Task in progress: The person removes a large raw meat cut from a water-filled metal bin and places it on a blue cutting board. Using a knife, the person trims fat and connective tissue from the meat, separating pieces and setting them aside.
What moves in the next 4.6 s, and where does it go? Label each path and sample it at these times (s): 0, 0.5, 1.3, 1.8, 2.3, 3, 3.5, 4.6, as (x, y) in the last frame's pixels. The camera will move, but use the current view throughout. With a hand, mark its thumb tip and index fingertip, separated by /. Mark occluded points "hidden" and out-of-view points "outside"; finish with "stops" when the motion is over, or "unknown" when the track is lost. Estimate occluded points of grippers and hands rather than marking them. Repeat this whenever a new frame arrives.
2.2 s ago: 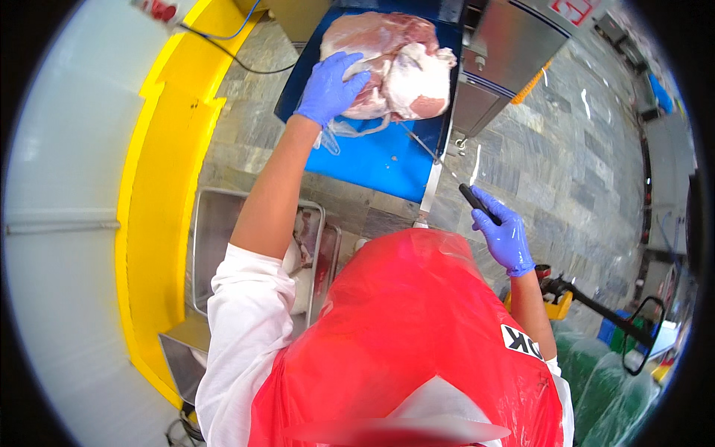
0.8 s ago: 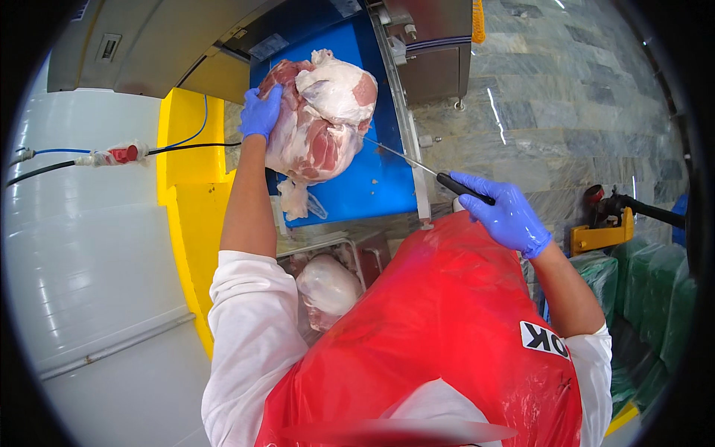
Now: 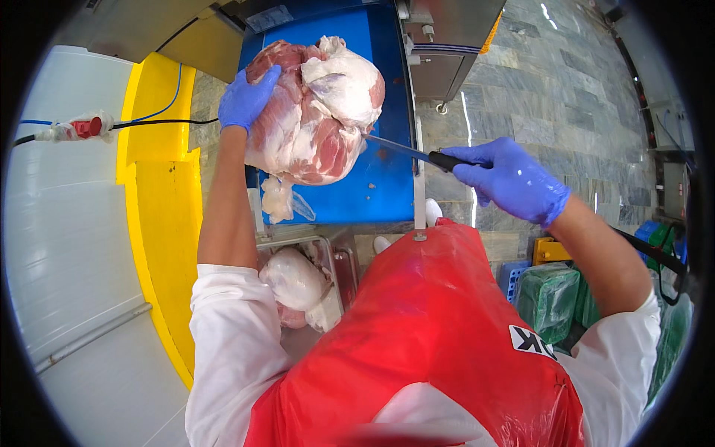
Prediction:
large raw meat cut: (312, 111) (299, 106) (309, 105) (319, 109) (301, 104) (301, 107) (290, 107) (296, 102)
black-handled knife: (422, 156) (392, 196) (427, 197) (441, 147) (391, 100) (423, 157) (421, 164) (390, 166)
left hand: (276, 68)/(246, 71) (268, 66)/(238, 75) (270, 69)/(243, 81) (279, 71)/(250, 82) (275, 76)/(236, 84) (259, 76)/(235, 82) (253, 62)/(239, 60) (263, 44)/(244, 51)
right hand: (458, 173)/(444, 161) (402, 236)/(405, 207) (447, 237)/(444, 210) (485, 161)/(472, 149) (429, 94)/(436, 93) (457, 198)/(449, 167) (450, 197)/(439, 179) (403, 200)/(408, 185)

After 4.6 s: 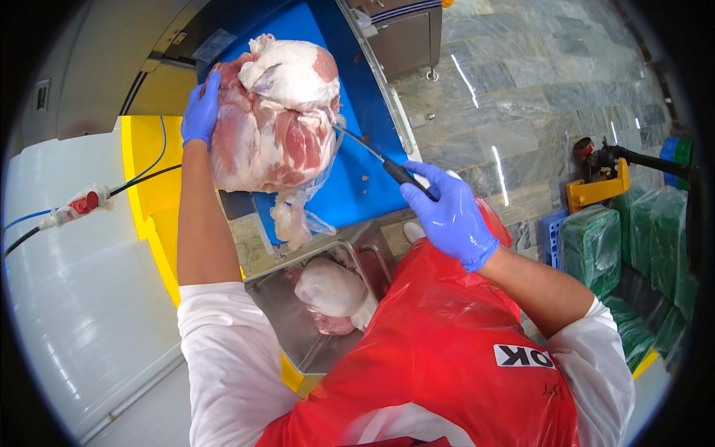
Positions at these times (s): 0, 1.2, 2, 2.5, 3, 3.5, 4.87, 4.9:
black-handled knife: (382, 158) (394, 174) (372, 181) (369, 181) (361, 180) (335, 184) (405, 95) (404, 96)
left hand: (216, 74)/(205, 86) (214, 75)/(215, 98) (201, 100)/(203, 125) (201, 102)/(204, 123) (201, 105)/(205, 125) (202, 111)/(209, 130) (362, 132)/(338, 109) (363, 133)/(338, 111)
right hand: (406, 192)/(409, 172) (401, 217)/(408, 225) (370, 221)/(384, 216) (367, 222)/(380, 214) (356, 219)/(367, 213) (315, 218)/(313, 219) (462, 111)/(436, 92) (458, 110)/(433, 93)

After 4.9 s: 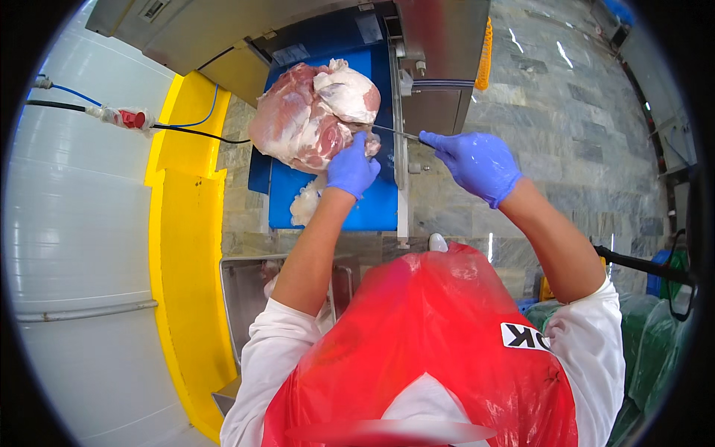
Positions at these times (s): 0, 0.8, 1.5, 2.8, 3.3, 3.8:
large raw meat cut: (313, 115) (316, 106) (323, 100) (317, 110) (311, 108) (307, 114)
black-handled knife: (408, 135) (400, 145) (396, 131) (389, 165) (362, 142) (334, 120)
left hand: (374, 160)/(363, 138) (342, 168)/(332, 158) (355, 133)/(363, 136) (357, 165)/(356, 165) (358, 167)/(355, 164) (346, 170)/(344, 172)
right hand: (440, 153)/(428, 139) (428, 152)/(423, 140) (446, 150)/(427, 131) (423, 191)/(406, 170) (364, 164)/(353, 151) (335, 115)/(342, 95)

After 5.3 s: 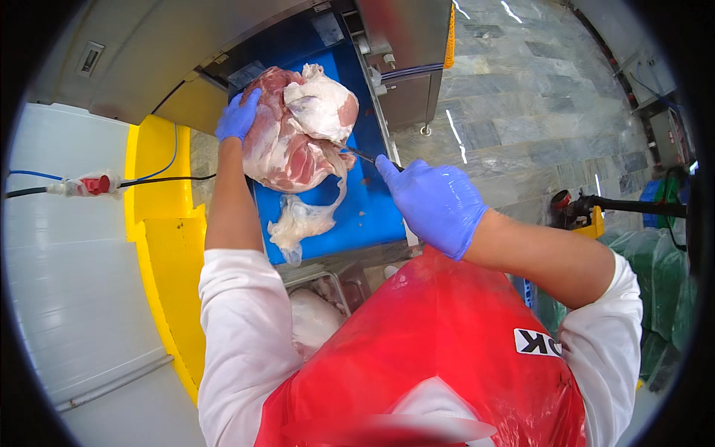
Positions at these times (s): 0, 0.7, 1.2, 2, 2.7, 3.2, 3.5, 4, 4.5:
large raw meat cut: (297, 126) (296, 135) (296, 137) (296, 136) (278, 132) (280, 134) (280, 134) (286, 138) (287, 143)
black-handled knife: (371, 160) (344, 113) (402, 154) (370, 156) (361, 168) (357, 196) (353, 199) (349, 209) (352, 214)
left hand: (258, 91)/(239, 93) (261, 100)/(241, 99) (256, 99)/(242, 100) (254, 107)/(236, 110) (233, 110)/(220, 120) (235, 104)/(229, 112) (237, 103)/(228, 110) (243, 102)/(235, 112) (243, 100)/(234, 113)
right hand: (415, 198)/(387, 159) (366, 99)/(363, 103) (444, 163)/(430, 147) (394, 181)/(385, 171) (370, 205)/(371, 175) (362, 237)/(375, 214) (358, 237)/(370, 220) (346, 241)/(348, 240) (354, 248)/(362, 249)

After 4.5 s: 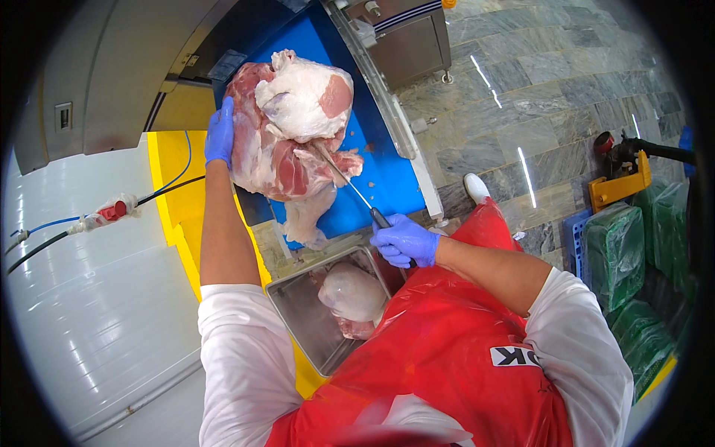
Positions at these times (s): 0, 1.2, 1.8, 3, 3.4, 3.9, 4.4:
large raw meat cut: (289, 126) (301, 118) (301, 123) (294, 119) (300, 118) (299, 115) (291, 122)
black-handled knife: (365, 202) (370, 121) (331, 122) (361, 150) (299, 147) (296, 137) (392, 174)
right hand: (372, 240)/(380, 240) (428, 127)/(420, 108) (370, 114)/(360, 103) (433, 188)/(392, 156) (362, 165)/(326, 145) (348, 139)/(317, 125) (443, 225)/(414, 185)

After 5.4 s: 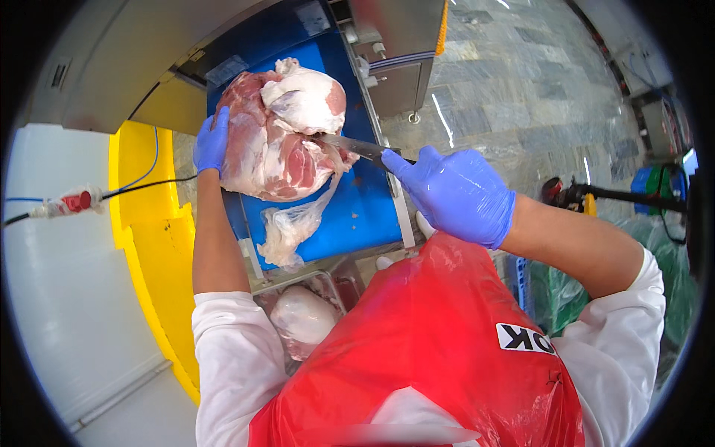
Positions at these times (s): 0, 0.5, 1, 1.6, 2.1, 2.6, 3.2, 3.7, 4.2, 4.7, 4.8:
large raw meat cut: (279, 131) (283, 136) (280, 134) (269, 133) (273, 134) (269, 139) (267, 134) (283, 130) (273, 124) (273, 115) (274, 113)
black-handled knife: (370, 151) (311, 106) (373, 166) (394, 183) (395, 146) (369, 167) (352, 192) (404, 216) (417, 186) (404, 144) (403, 148)
left hand: (226, 109)/(214, 116) (231, 108)/(217, 114) (224, 108)/(215, 116) (215, 111)/(212, 120) (218, 112)/(213, 121) (215, 113)/(212, 121) (212, 116)/(204, 126) (229, 121)/(212, 119) (338, 160)/(306, 143) (310, 158)/(304, 161) (300, 156)/(298, 160)
right hand: (424, 190)/(388, 152) (323, 93)/(330, 92) (415, 213)/(389, 172) (422, 220)/(414, 192) (428, 166)/(409, 149) (402, 191)/(385, 172) (363, 234)/(367, 202) (436, 254)/(429, 223) (452, 217)/(439, 193) (450, 170)/(429, 141) (450, 167)/(429, 139)

